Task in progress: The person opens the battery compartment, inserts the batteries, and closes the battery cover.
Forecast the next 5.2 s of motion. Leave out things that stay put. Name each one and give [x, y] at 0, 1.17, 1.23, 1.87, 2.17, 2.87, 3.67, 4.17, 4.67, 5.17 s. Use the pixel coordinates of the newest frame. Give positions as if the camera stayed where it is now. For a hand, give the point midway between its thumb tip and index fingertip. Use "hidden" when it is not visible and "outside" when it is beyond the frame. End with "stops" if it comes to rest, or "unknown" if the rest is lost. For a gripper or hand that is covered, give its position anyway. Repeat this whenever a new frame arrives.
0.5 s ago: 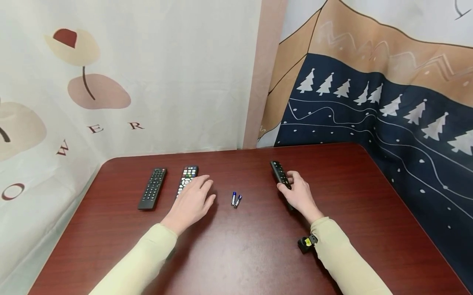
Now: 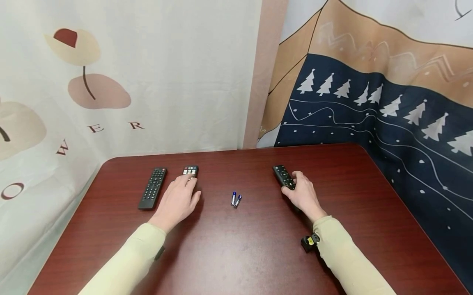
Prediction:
black remote with small gray buttons: [152, 188] [152, 188] [152, 188] [154, 185] [154, 186] [155, 185] [167, 181] [177, 179] [187, 181] [202, 183]
left hand: [190, 186] [162, 187] [161, 187] [154, 190] [152, 190] [148, 187] [159, 177] [168, 174] [182, 176] [193, 174]
right hand: [283, 181] [287, 184] [287, 184] [288, 185] [288, 185] [285, 182] [278, 182] [269, 183] [258, 184] [248, 187]

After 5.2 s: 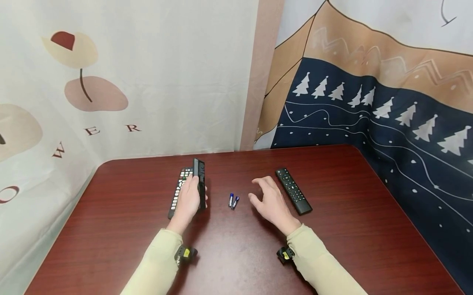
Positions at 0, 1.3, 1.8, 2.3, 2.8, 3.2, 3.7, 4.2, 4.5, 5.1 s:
black remote with small gray buttons: [200, 184] [219, 188] [221, 188] [222, 189] [223, 189] [224, 190] [223, 188] stops
black battery cover: hidden [220, 201] [222, 200] [222, 201] [224, 200] [225, 199] [227, 198] [233, 199] [241, 198] [250, 199]
left hand: [190, 175] [206, 177] [214, 177] [216, 178] [217, 180] [217, 183] [216, 180] [212, 177] stops
right hand: [245, 188] [221, 194] [217, 194] [217, 194] [217, 194] [218, 196] [220, 193] [226, 191] [233, 190] [242, 192]

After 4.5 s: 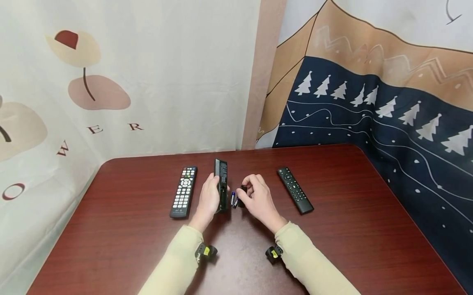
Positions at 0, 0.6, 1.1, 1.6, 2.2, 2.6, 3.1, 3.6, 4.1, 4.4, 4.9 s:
black battery cover: [242, 197] [251, 198] [258, 198] [260, 198] [261, 198] hidden hidden hidden hidden hidden hidden
right hand: [234, 189] [244, 190] [250, 192] [252, 194] [252, 195] [250, 195] [239, 194] [231, 200] stops

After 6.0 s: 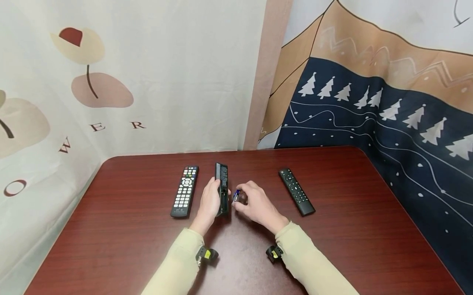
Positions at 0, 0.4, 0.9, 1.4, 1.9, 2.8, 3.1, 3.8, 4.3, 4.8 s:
blue and silver battery: [237, 197] [232, 197] [227, 199] [226, 199] [225, 199] [222, 199] stops
right hand: [228, 197] [224, 198] [219, 200] [218, 200] [218, 197] [215, 198] [215, 197] [214, 197] [216, 195] [222, 191]

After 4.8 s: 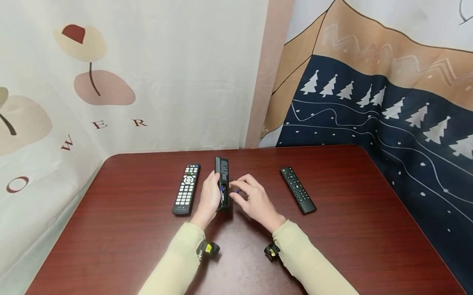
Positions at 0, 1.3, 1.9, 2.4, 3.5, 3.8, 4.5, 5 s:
right hand: [224, 189] [228, 194] [227, 196] [227, 197] [230, 199] [230, 198] [233, 194] [234, 192]

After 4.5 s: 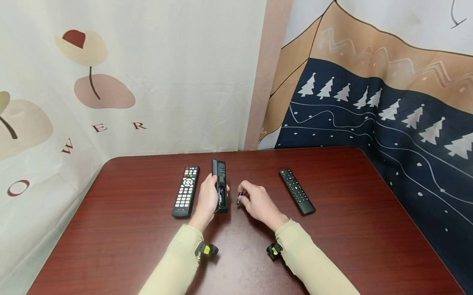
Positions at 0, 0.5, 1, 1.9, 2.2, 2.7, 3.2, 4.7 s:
blue and silver battery: [240, 199] [239, 196] [237, 193] [233, 191] [232, 191] [229, 193] [227, 197] [224, 200]
right hand: [232, 196] [233, 193] [231, 191] [228, 192] [227, 192] [224, 194] [223, 199] [218, 206]

